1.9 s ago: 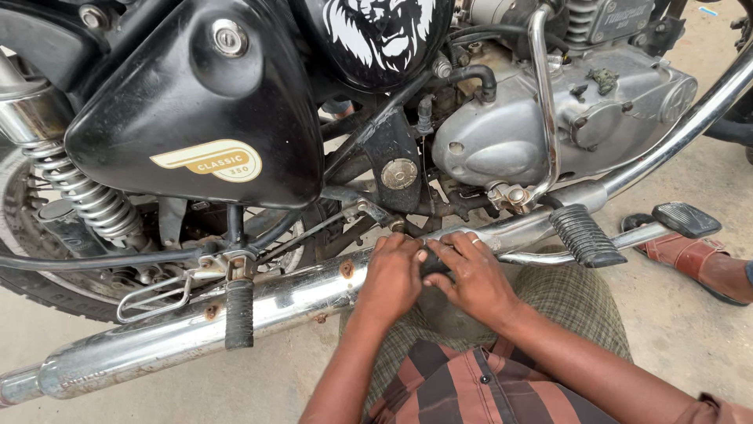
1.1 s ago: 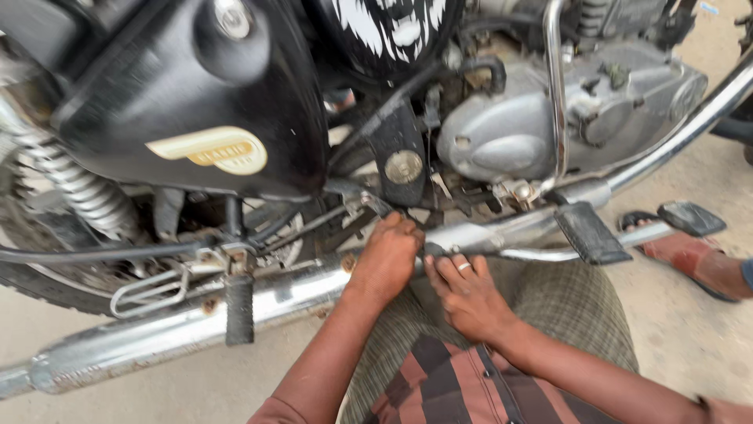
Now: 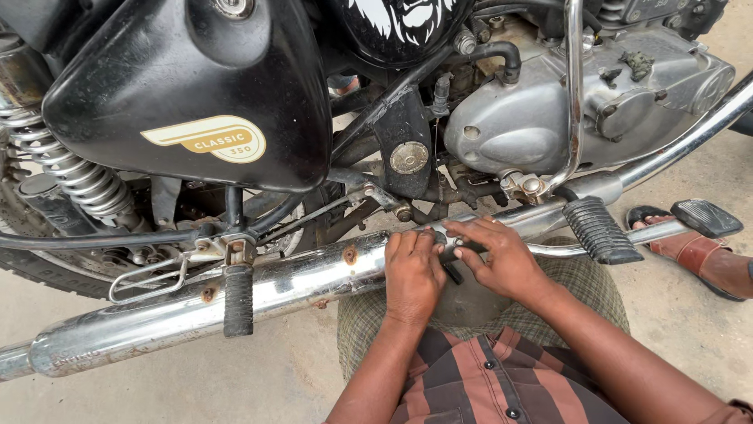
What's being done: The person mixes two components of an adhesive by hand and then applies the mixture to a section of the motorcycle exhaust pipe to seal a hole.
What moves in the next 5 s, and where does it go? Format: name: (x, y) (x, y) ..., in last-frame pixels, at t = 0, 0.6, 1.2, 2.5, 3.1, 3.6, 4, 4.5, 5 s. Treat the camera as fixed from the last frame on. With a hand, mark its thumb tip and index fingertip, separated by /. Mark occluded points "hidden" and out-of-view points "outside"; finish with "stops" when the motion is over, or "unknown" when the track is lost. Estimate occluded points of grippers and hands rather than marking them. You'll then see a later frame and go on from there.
left hand: (437, 251)/(431, 229) (412, 255)/(400, 220) (429, 261)/(429, 253) (426, 241)/(429, 231) (429, 274)/(431, 231) (414, 238)/(409, 222) (420, 254)/(410, 219) (428, 260)/(415, 230) (433, 266)/(426, 227)
right hand: (459, 254)/(446, 223) (454, 278)/(448, 244) (455, 249)/(440, 227) (452, 257)/(449, 227) (449, 245)/(446, 226) (427, 243)/(428, 224) (446, 249)/(434, 231) (463, 249)/(449, 226) (457, 266)/(443, 232)

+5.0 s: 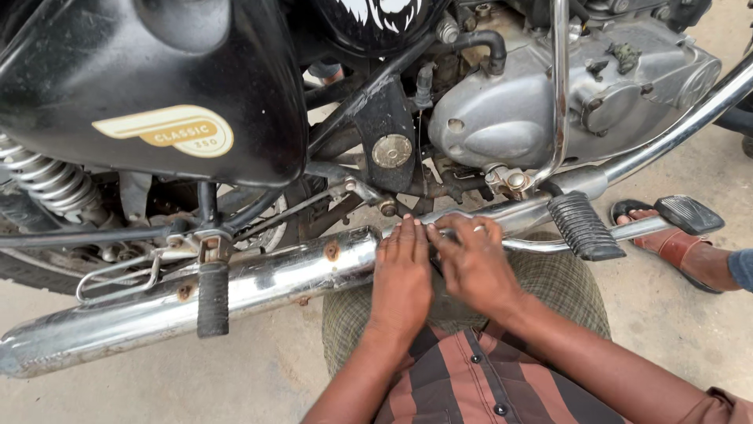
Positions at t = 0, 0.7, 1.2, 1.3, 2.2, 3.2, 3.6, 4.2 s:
dark gray piece of adhesive putty: (428, 236) (406, 232) (417, 227) (423, 229) (415, 230) (435, 203) (426, 213) (412, 228)
left hand: (421, 263)/(414, 222) (388, 243)/(387, 223) (411, 237)/(420, 211) (414, 240)/(427, 216) (397, 243)/(398, 230) (435, 242)/(438, 226) (424, 266)/(427, 231) (389, 239)/(387, 226)
right hand: (445, 262)/(431, 228) (418, 242)/(407, 227) (445, 247)/(439, 214) (455, 244)/(454, 216) (428, 237)/(414, 224) (471, 303)/(473, 271) (454, 240)/(454, 222) (416, 228)/(428, 227)

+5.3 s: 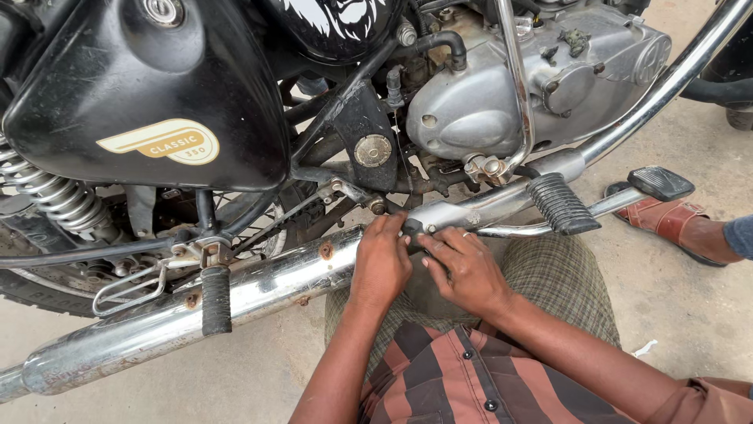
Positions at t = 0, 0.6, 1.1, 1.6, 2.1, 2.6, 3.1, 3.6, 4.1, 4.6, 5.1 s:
dark gray piece of adhesive putty: (412, 228) (409, 228) (400, 217) (413, 220) (411, 219) (401, 227) (398, 223) (394, 221) (406, 219) (408, 216) (396, 226)
left hand: (400, 238)/(402, 214) (399, 251)/(402, 224) (376, 230)/(376, 209) (405, 235)/(407, 218) (410, 257)/(402, 221) (395, 244)/(392, 216) (393, 240)/(388, 208) (395, 234)/(391, 218) (397, 224)/(385, 219) (405, 229)/(387, 207) (383, 226)/(380, 213)
right hand: (422, 269)/(415, 240) (428, 230)/(404, 212) (424, 251)/(403, 212) (429, 228)/(412, 204) (433, 229)/(415, 209) (412, 232)/(405, 221) (419, 253)/(406, 220) (418, 253)/(413, 233) (412, 233)/(409, 213) (417, 237)/(408, 199) (409, 232)/(400, 222)

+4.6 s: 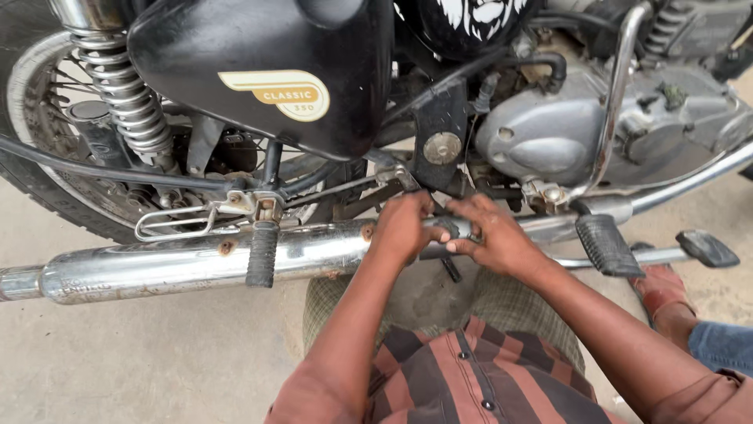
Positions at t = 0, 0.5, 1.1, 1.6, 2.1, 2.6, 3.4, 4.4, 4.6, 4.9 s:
dark gray piece of adhesive putty: (445, 227) (433, 235) (439, 237) (442, 235) (429, 235) (437, 245) (455, 237) (441, 222) (438, 224) (438, 213)
left hand: (438, 239)/(424, 214) (421, 232)/(421, 219) (441, 255)/(433, 229) (430, 253)/(429, 219) (426, 248)/(423, 227) (427, 253)/(422, 234) (461, 242)/(454, 226) (458, 260)/(427, 201) (422, 247)/(399, 212) (421, 244)/(412, 226)
right hand: (451, 250)/(449, 211) (444, 243)/(437, 231) (468, 251)/(456, 225) (449, 245)/(450, 213) (438, 233)/(436, 224) (462, 255)/(456, 228) (490, 230)/(485, 213) (461, 236)/(455, 205) (435, 235)/(442, 218) (446, 214)/(452, 213)

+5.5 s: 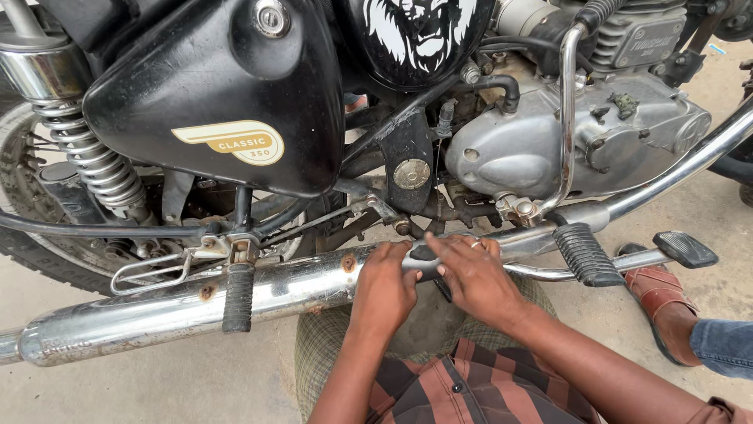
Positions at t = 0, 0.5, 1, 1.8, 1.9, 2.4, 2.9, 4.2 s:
dark gray piece of adhesive putty: (422, 252) (424, 254) (425, 256) (420, 245) (415, 238) (425, 252) (431, 249) (418, 252)
left hand: (415, 275)/(410, 249) (415, 269)/(408, 255) (430, 249)/(413, 243) (401, 269)/(396, 264) (401, 268)/(396, 263) (417, 247)/(417, 234) (420, 242)/(419, 232) (407, 257)/(405, 240)
right hand: (446, 271)/(428, 239) (461, 258)/(455, 241) (448, 289)/(445, 259) (423, 253)/(419, 244) (423, 245)/(421, 240) (452, 267)/(428, 241) (443, 254)/(438, 244) (451, 265)/(430, 243)

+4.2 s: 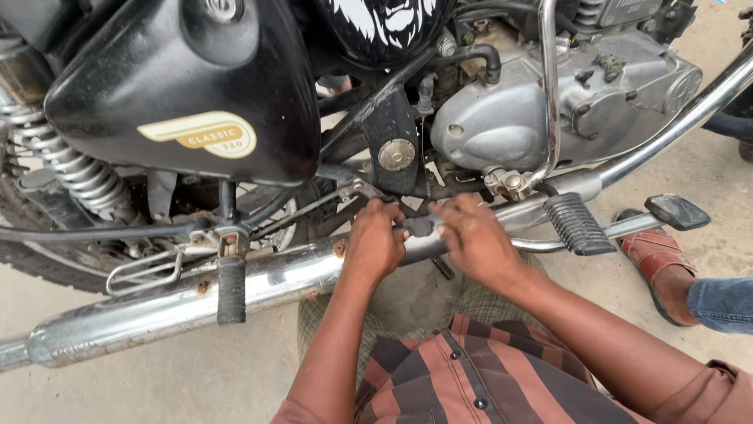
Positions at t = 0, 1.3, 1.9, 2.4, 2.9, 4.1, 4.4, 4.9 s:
dark gray piece of adhesive putty: (416, 226) (436, 231) (416, 222) (420, 225) (428, 224) (421, 226) (414, 231) (429, 226)
left hand: (405, 232)/(403, 215) (433, 255)/(419, 213) (389, 241)/(387, 229) (428, 233)/(409, 217) (435, 236)/(420, 225) (421, 251)/(420, 229) (412, 252)/(416, 213) (426, 235)/(422, 227)
right hand: (450, 238)/(427, 217) (442, 231)/(433, 211) (426, 238)/(424, 222) (451, 251)/(452, 206) (453, 235)/(444, 208) (450, 249)/(449, 228) (455, 241)/(453, 224) (455, 234)/(453, 219)

